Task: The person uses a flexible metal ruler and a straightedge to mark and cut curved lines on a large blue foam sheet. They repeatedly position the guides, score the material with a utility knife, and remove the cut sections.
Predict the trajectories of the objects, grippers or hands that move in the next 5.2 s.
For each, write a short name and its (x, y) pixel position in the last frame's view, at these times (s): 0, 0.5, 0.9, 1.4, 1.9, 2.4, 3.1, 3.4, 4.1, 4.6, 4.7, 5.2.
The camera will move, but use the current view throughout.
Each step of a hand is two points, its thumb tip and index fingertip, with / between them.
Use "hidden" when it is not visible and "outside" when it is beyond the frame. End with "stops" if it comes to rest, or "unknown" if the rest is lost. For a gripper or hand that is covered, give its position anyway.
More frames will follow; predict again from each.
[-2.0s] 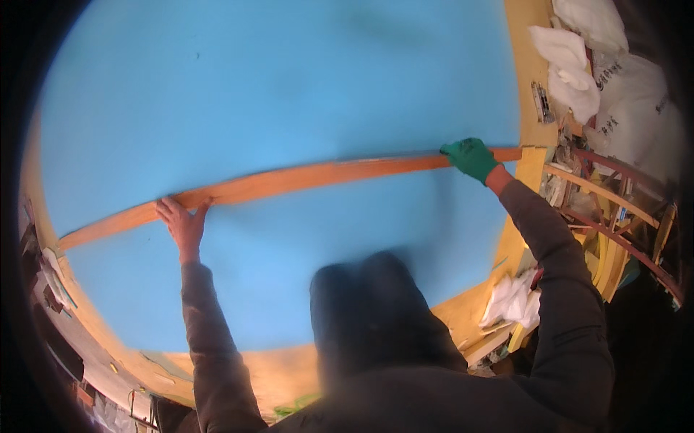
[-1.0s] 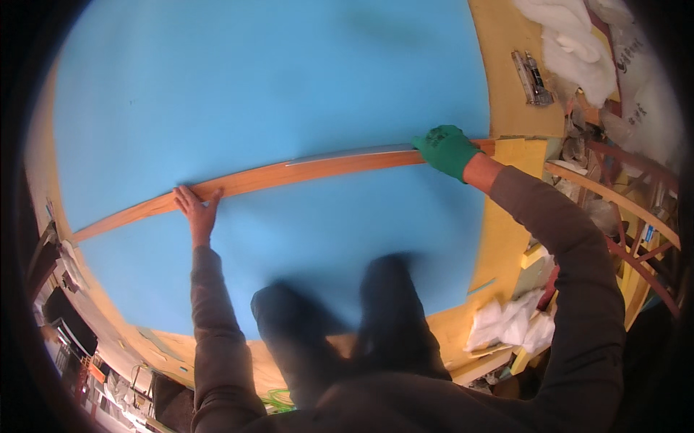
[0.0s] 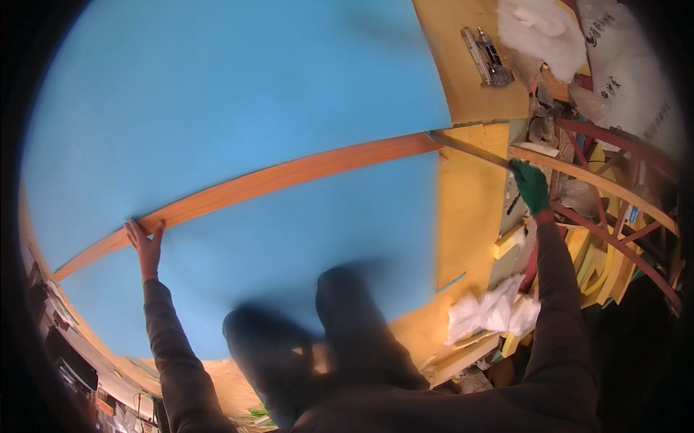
long wooden straightedge: (241, 188) (218, 189) (169, 71) (177, 42) stops
large cleaver knife: (479, 153) (438, 238) (430, 247) (408, 236) (400, 234) (402, 253) (396, 250) (455, 247) (449, 240) stops
blue foam strip: (249, 260) (249, 260) (249, 260) (249, 260) (219, 282) (237, 316) (249, 254) (276, 246) stops
shorter wooden straightedge: (607, 185) (607, 185) (607, 185) (607, 185) (607, 185) (607, 185) (607, 185) (607, 185) (610, 185) (618, 192) (540, 175) (153, 185)
left hand: (159, 224)/(129, 218) (156, 237)/(142, 219) (103, 171)/(95, 139) (194, 221)/(177, 203) (196, 271)/(176, 262) (257, 353)/(253, 345) (170, 223)/(159, 206) (256, 236)/(253, 222) (307, 221)/(294, 196) (317, 213)/(303, 193) (308, 220)/(293, 193) (200, 319)/(193, 321)
right hand: (515, 169)/(513, 162) (447, 268)/(444, 268) (432, 273)/(431, 267) (423, 265)/(428, 255) (415, 264)/(422, 253) (407, 262)/(417, 247) (409, 274)/(424, 262) (433, 273)/(450, 267) (586, 168)/(585, 164) (539, 192)/(541, 183) (477, 191)/(478, 181) (283, 199)/(302, 180)

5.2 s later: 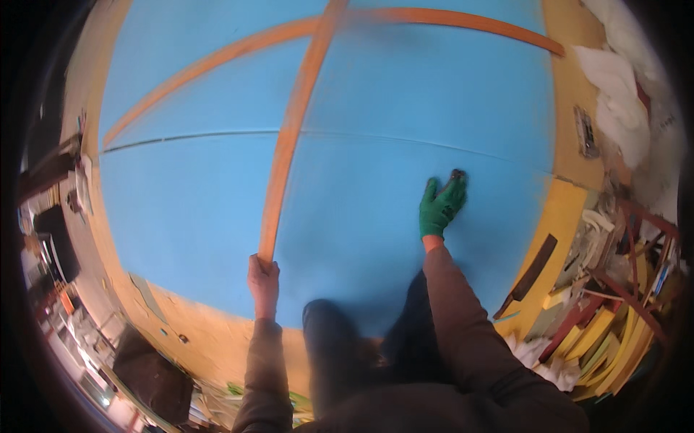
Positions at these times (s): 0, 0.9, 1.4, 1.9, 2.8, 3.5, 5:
large cleaver knife: (530, 275) (530, 275) (530, 275) (529, 278) (429, 378) stops
blue foam strip: (314, 222) (314, 222) (314, 222) (314, 222) (314, 222) (308, 203) (273, 225)
shorter wooden straightedge: (295, 114) (237, 157) (222, 164) (228, 163) (239, 185) (205, 208) (162, 239)
left hand: (275, 262)/(265, 261) (269, 257)/(251, 251) (256, 244)/(241, 234) (261, 238)/(248, 228) (247, 266)/(236, 267) (216, 278)/(208, 275) (205, 334)/(198, 336)
right hand: (431, 179)/(454, 170) (433, 178)/(454, 169) (424, 170)/(449, 163) (507, 283)/(520, 290) (422, 346)/(433, 343) (442, 344)/(443, 337) (282, 302)/(285, 290)

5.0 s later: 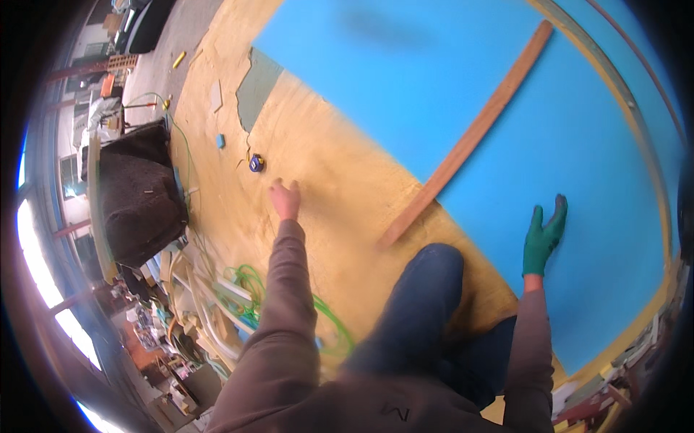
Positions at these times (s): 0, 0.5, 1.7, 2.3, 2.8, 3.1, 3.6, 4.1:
tape measure: (257, 163) (268, 164) (462, 95) (502, 174) (476, 243) (336, 129) (452, 191) (430, 162)
left hand: (294, 181)/(278, 178) (272, 164)/(268, 166) (447, 133)/(435, 106) (460, 200)/(474, 154) (442, 236)/(444, 217) (334, 129)/(323, 126) (431, 177)/(423, 174) (418, 158)/(412, 155)
right hand: (542, 209)/(561, 199) (501, 172)/(521, 156) (479, 173)/(496, 160) (485, 185)/(487, 171) (513, 288)/(508, 283) (571, 370)/(574, 362) (540, 307)/(539, 296) (536, 281)/(533, 276)

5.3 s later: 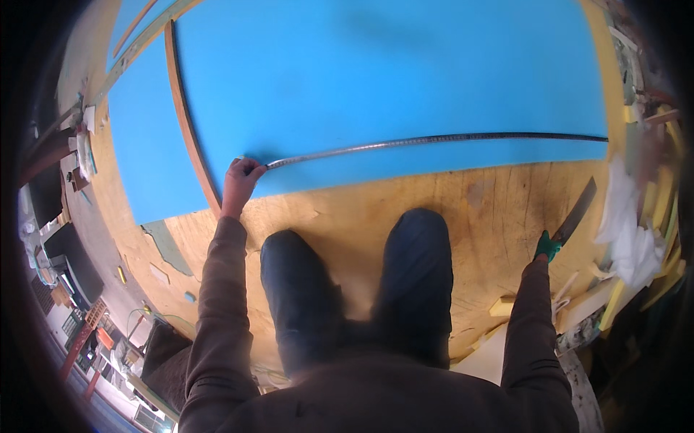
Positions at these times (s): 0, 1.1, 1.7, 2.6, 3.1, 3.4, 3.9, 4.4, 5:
large cleaver knife: (571, 220) (534, 242) (515, 258) (401, 236) (407, 244) (402, 234) (395, 224) (390, 222) (435, 247)
tape measure: (247, 168) (249, 165) (272, 153) (260, 155) (255, 158) (260, 156) (261, 156) (260, 156) (257, 144)
left hand: (263, 168)/(258, 168) (263, 166)/(259, 168) (285, 156)/(279, 154) (271, 154)/(267, 156) (268, 158)/(264, 158) (274, 157)/(269, 156) (274, 155)/(268, 155) (275, 156)/(270, 156) (272, 145)/(268, 145)
right hand: (545, 229)/(557, 239) (509, 256)/(501, 254) (495, 281)/(494, 266) (398, 272)/(392, 273) (399, 278)/(398, 275) (404, 273)/(398, 268) (400, 263)/(398, 262) (400, 259)/(399, 259) (429, 284)/(424, 274)

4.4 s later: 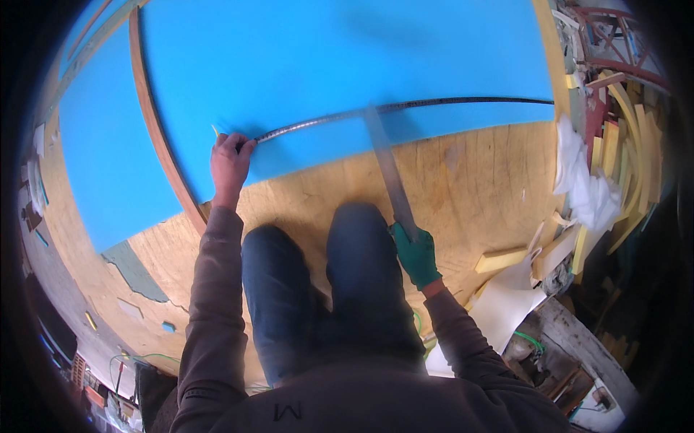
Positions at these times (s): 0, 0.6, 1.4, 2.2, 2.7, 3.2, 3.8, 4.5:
large cleaver knife: (393, 186) (441, 201) (426, 126) (409, 66) (374, 35) (372, 42) (364, 28) (357, 25)
tape measure: (235, 145) (232, 132) (195, 32) (208, 19) (207, 21) (205, 16) (210, 13) (210, 12)
left hand: (252, 143)/(246, 144) (248, 132)/(243, 133) (203, 28)/(199, 33) (221, 14)/(215, 17) (214, 19)/(209, 22) (217, 13)/(213, 19) (223, 10)/(217, 12) (225, 9)/(218, 12)
right hand: (396, 227)/(394, 229) (432, 243)/(424, 236) (400, 162)/(392, 160) (399, 114)/(391, 112) (355, 77)/(348, 79) (354, 83)/(347, 79) (358, 70)/(356, 72) (360, 67)/(360, 70)

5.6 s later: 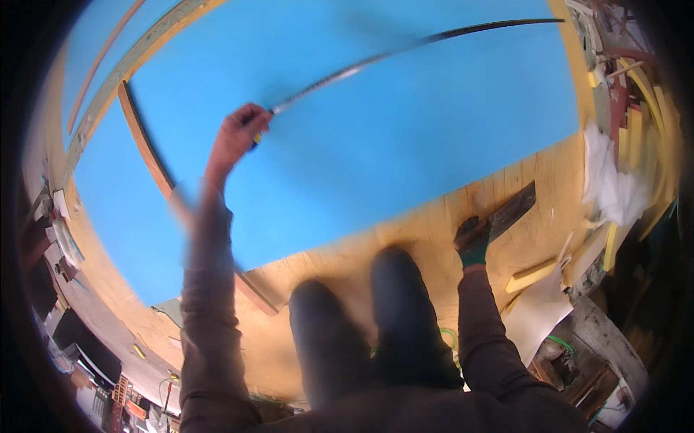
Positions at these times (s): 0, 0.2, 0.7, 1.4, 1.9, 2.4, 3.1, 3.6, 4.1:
shorter wooden straightedge: (181, 206) (181, 206) (181, 206) (271, 151) (330, 122) (344, 128) (340, 122) (345, 132) (348, 117)
tape measure: (252, 127) (256, 194) (255, 270) stops
left hand: (265, 115)/(266, 121) (270, 184)/(271, 191) (238, 251)/(220, 247) (292, 167)/(270, 161) (348, 128)/(320, 129) (357, 124)/(326, 122) (361, 128)/(331, 127) (362, 127)/(331, 125) (361, 133)/(340, 128)
right hand: (493, 222)/(479, 217) (488, 219)/(475, 215) (489, 217)/(475, 215) (485, 211)/(474, 210) (482, 223)/(466, 219) (382, 246)/(393, 227) (387, 243)/(394, 226) (386, 244)/(396, 226) (388, 242)/(398, 222)

